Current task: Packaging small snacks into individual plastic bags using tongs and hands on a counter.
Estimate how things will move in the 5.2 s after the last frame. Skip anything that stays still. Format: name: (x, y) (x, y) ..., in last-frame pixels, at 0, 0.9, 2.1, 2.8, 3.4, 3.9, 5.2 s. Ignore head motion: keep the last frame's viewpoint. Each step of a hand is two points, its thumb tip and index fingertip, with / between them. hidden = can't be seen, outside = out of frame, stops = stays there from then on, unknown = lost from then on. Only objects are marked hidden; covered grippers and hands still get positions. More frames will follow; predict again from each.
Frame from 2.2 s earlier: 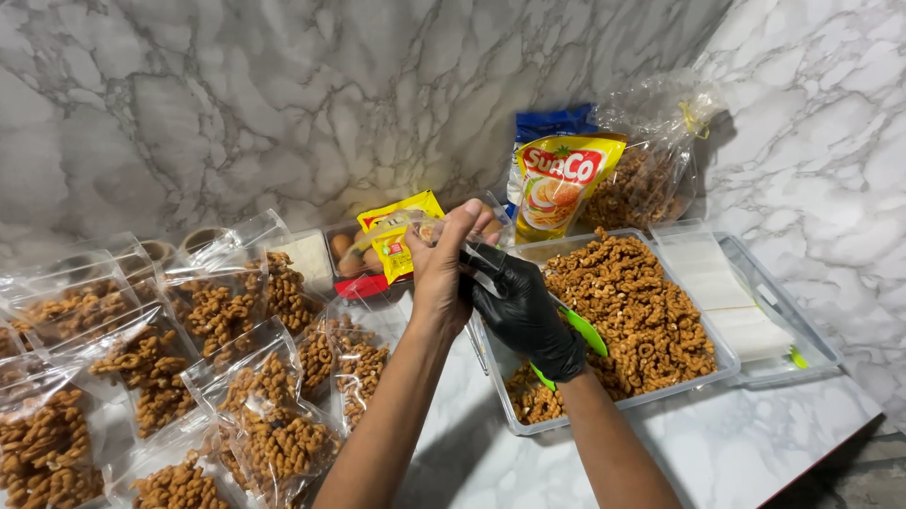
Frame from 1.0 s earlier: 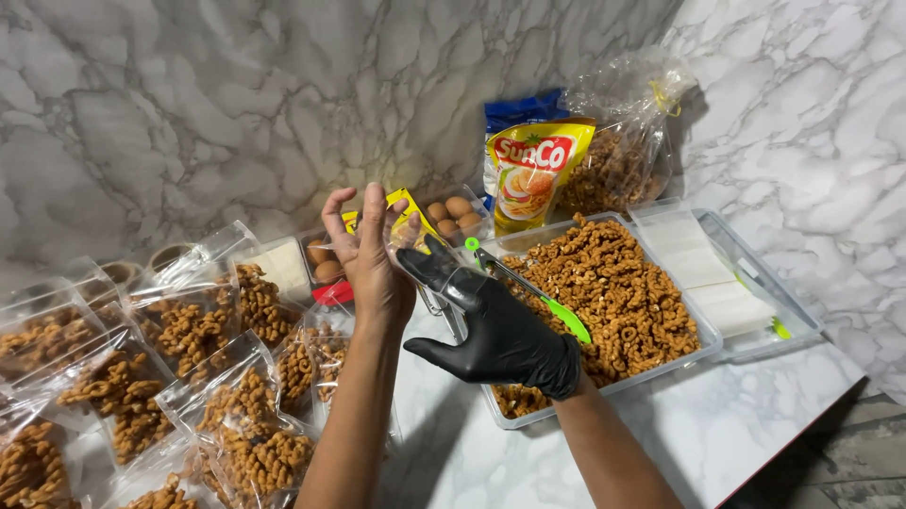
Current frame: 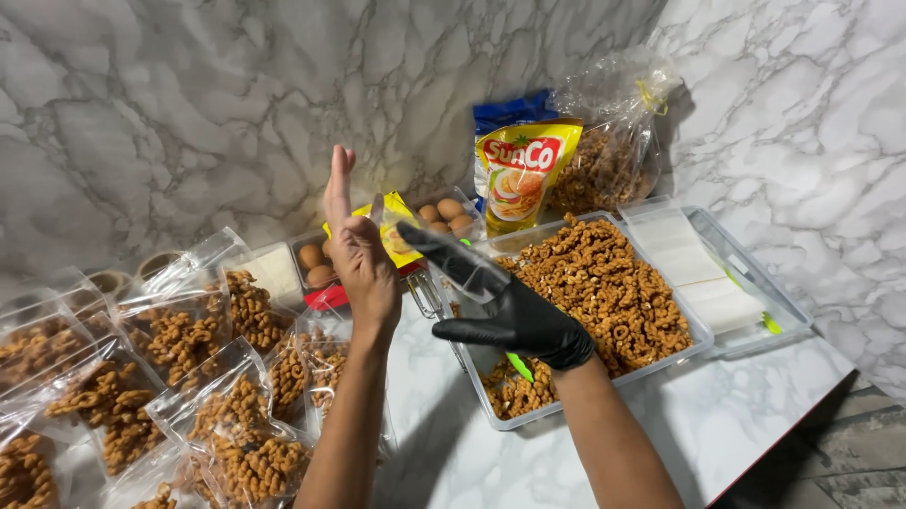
clear plastic zip bag: (432, 254) (436, 229) (452, 242) (399, 245) (445, 250) (414, 250) (396, 237)
green-tipped metal tongs: (510, 353) (510, 353) (510, 353) (503, 302) (515, 224) (476, 249) (408, 246)
left hand: (351, 215)/(330, 148) (424, 196)/(367, 193) (464, 221)/(446, 199) (357, 200)/(400, 213) (406, 202)/(439, 217) (400, 198)/(386, 237) (441, 209)/(403, 223)
right hand: (420, 331)/(406, 231) (459, 318)/(444, 225) (433, 315)/(426, 236) (468, 295)/(491, 261) (484, 235)/(509, 198) (507, 268)/(509, 230) (458, 248)/(469, 246)

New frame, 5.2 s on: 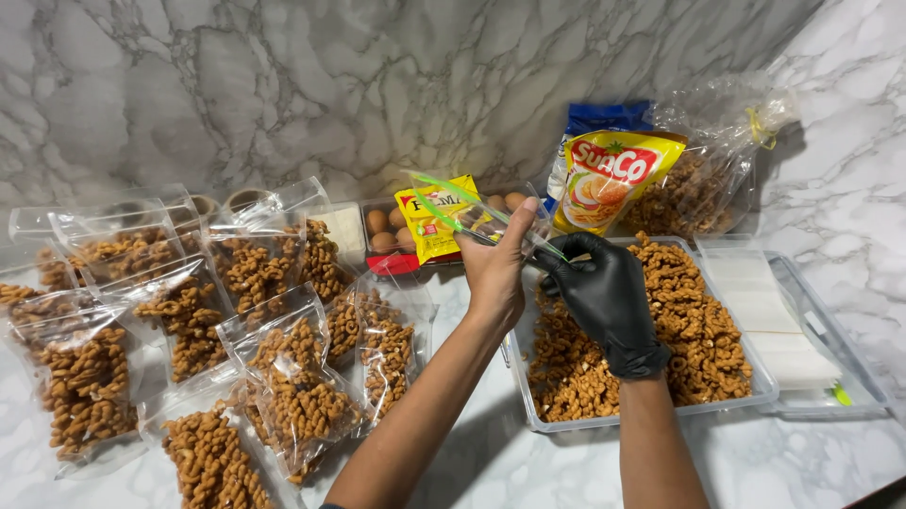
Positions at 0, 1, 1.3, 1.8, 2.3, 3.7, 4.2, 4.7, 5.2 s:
clear plastic zip bag: (478, 219) (516, 212) (529, 210) (536, 211) (532, 208) (591, 198) (581, 207) (561, 228) (545, 237)
green-tipped metal tongs: (498, 229) (541, 228) (554, 226) (561, 227) (565, 221) (646, 206) (624, 213) (605, 243) (576, 247)
left hand: (534, 200)/(485, 207) (431, 169)/(430, 160) (443, 168)/(445, 160) (432, 167)/(444, 173) (429, 168)/(443, 175) (541, 250)/(504, 174) (552, 257)/(485, 160) (568, 273)/(557, 197) (581, 268)/(558, 182)
right hand: (540, 242)/(550, 242) (589, 253)/(584, 242) (607, 256)/(594, 245) (616, 248)/(612, 231) (626, 254)/(618, 220) (738, 206)/(730, 188) (704, 214)/(703, 189) (642, 256)/(644, 216) (572, 250)/(574, 222)

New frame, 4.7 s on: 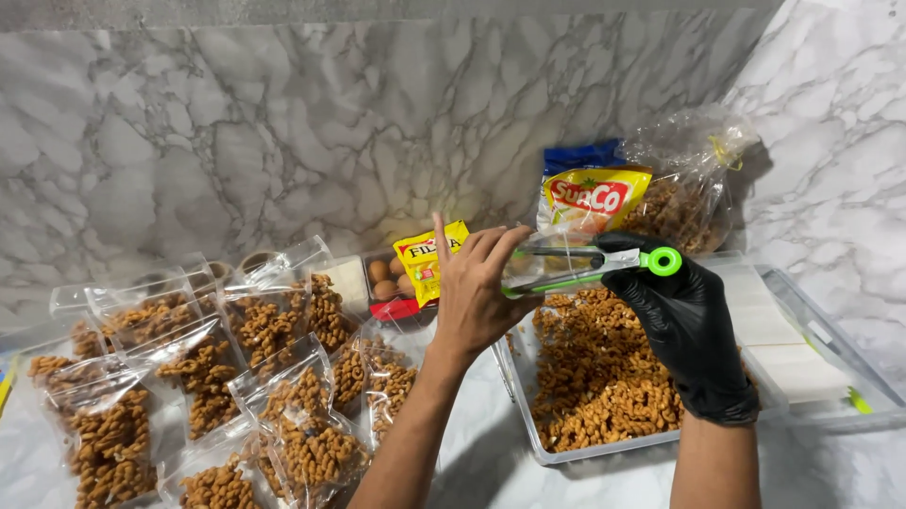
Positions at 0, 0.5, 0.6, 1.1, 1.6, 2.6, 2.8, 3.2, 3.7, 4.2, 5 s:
clear plastic zip bag: (538, 259) (524, 268) (525, 273) (534, 270) (533, 268) (511, 263) (510, 263) (513, 272) (527, 295) (521, 287) (513, 269)
green-tipped metal tongs: (573, 267) (544, 274) (542, 279) (558, 269) (561, 264) (588, 270) (587, 269) (606, 267) (726, 269) (645, 262) (673, 252)
left hand: (551, 301)/(529, 231) (562, 294)/(528, 218) (555, 292)/(526, 226) (548, 296)/(532, 229) (556, 304)/(532, 230) (527, 302)/(513, 224) (531, 309)/(511, 233) (519, 318)/(509, 246) (531, 335)/(537, 264) (538, 318)/(547, 250) (523, 304)/(522, 230)
right hand: (608, 277)/(606, 240) (543, 277)/(542, 251) (541, 279)/(537, 254) (549, 267)/(555, 242) (555, 253)/(553, 249) (590, 251)/(591, 242) (590, 254)/(590, 243) (606, 245)/(618, 241) (758, 245)/(756, 237) (680, 237)/(675, 227) (656, 245)/(676, 238)

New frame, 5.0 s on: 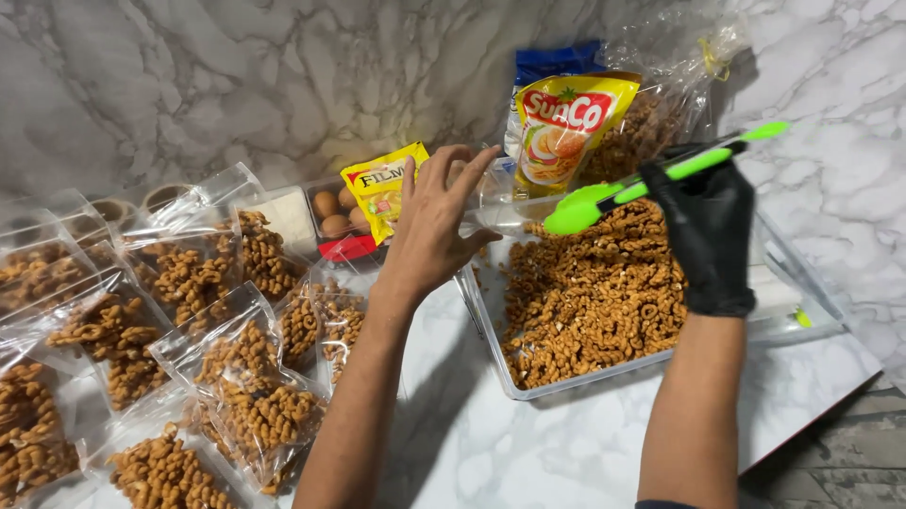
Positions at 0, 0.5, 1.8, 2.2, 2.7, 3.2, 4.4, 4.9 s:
clear plastic zip bag: (484, 198) (491, 197) (498, 216) (489, 213) (505, 180) (501, 190) (486, 200) (479, 206)
green-tipped metal tongs: (662, 175) (572, 204) (647, 176) (653, 168) (588, 184) (549, 198) (540, 200) (685, 178)
left hand: (495, 238)/(495, 151) (487, 243)/(509, 153) (516, 266)/(509, 159) (511, 255)/(492, 166) (514, 241)/(523, 130) (521, 251)/(517, 134) (491, 254)/(486, 148) (487, 260)/(481, 161)
right hand: (644, 167)/(666, 159) (551, 179)/(603, 171) (642, 158)/(655, 156) (649, 149)/(665, 138) (564, 183)/(586, 180) (521, 201)/(547, 175) (516, 191)/(538, 177) (671, 167)/(693, 158)

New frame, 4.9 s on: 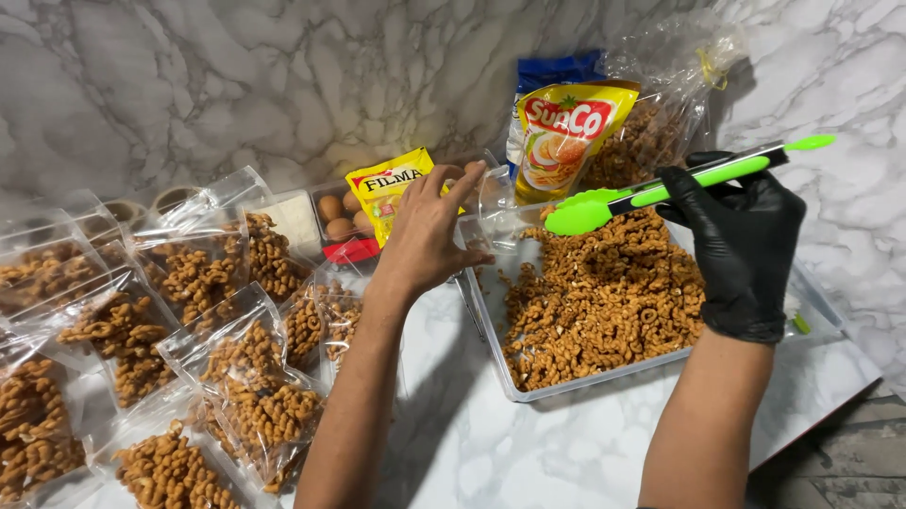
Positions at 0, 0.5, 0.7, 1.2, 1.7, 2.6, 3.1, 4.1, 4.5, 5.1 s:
clear plastic zip bag: (481, 209) (500, 219) (496, 212) (479, 180) (522, 196) (481, 204) (508, 229) (481, 179) (475, 174) (490, 193)
green-tipped metal tongs: (682, 182) (643, 184) (661, 179) (579, 189) (524, 207) (607, 196) (623, 184) (521, 224) (561, 243) (549, 233)
left hand: (488, 262)/(483, 165) (513, 268)/(507, 168) (510, 261)/(496, 165) (516, 238)/(484, 126) (547, 247)/(532, 134) (483, 258)/(487, 162) (518, 278)/(517, 174) (494, 234)/(471, 129) (492, 230)/(462, 123) (509, 248)/(494, 147)
right hand: (668, 172)/(690, 164) (618, 176)/(637, 159) (647, 168)/(669, 150) (551, 185)/(573, 182) (537, 211)/(533, 182) (595, 182)/(611, 177) (613, 172)/(627, 168) (507, 239)/(510, 210) (547, 254)/(562, 222) (540, 240)/(548, 217)

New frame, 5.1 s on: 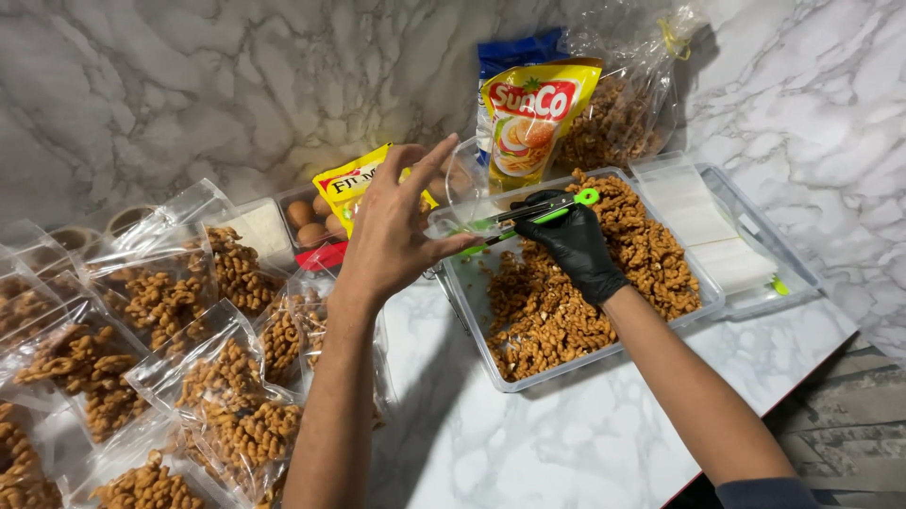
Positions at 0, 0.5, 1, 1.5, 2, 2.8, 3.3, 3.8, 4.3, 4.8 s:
clear plastic zip bag: (456, 187) (458, 196) (473, 217) (451, 195) (456, 208) (488, 216) (497, 193) (515, 179) (529, 161) (540, 157)
green-tipped metal tongs: (524, 221) (550, 214) (650, 165) (631, 166) (594, 231) (579, 182) (549, 183) (588, 163) (627, 149) (648, 151)
small bunch of brown twisted snacks: hidden hidden hidden hidden hidden hidden hidden (440, 216) (453, 199) (456, 188)
left hand: (481, 241)/(454, 139) (470, 251)/(455, 149) (481, 266)/(467, 169) (474, 246)/(444, 147) (477, 258)/(458, 161) (503, 265)/(500, 162) (505, 242)/(488, 151) (467, 254)/(442, 119) (463, 238)/(454, 119) (463, 230)/(457, 119)
right hand: (515, 229)/(521, 205) (531, 215)/(554, 199) (663, 156)/(671, 141) (645, 161)/(652, 143) (580, 227)/(597, 210) (577, 179)/(594, 159) (525, 163)/(552, 145) (588, 149)/(605, 128) (653, 146)/(660, 117) (664, 151)/(680, 119)

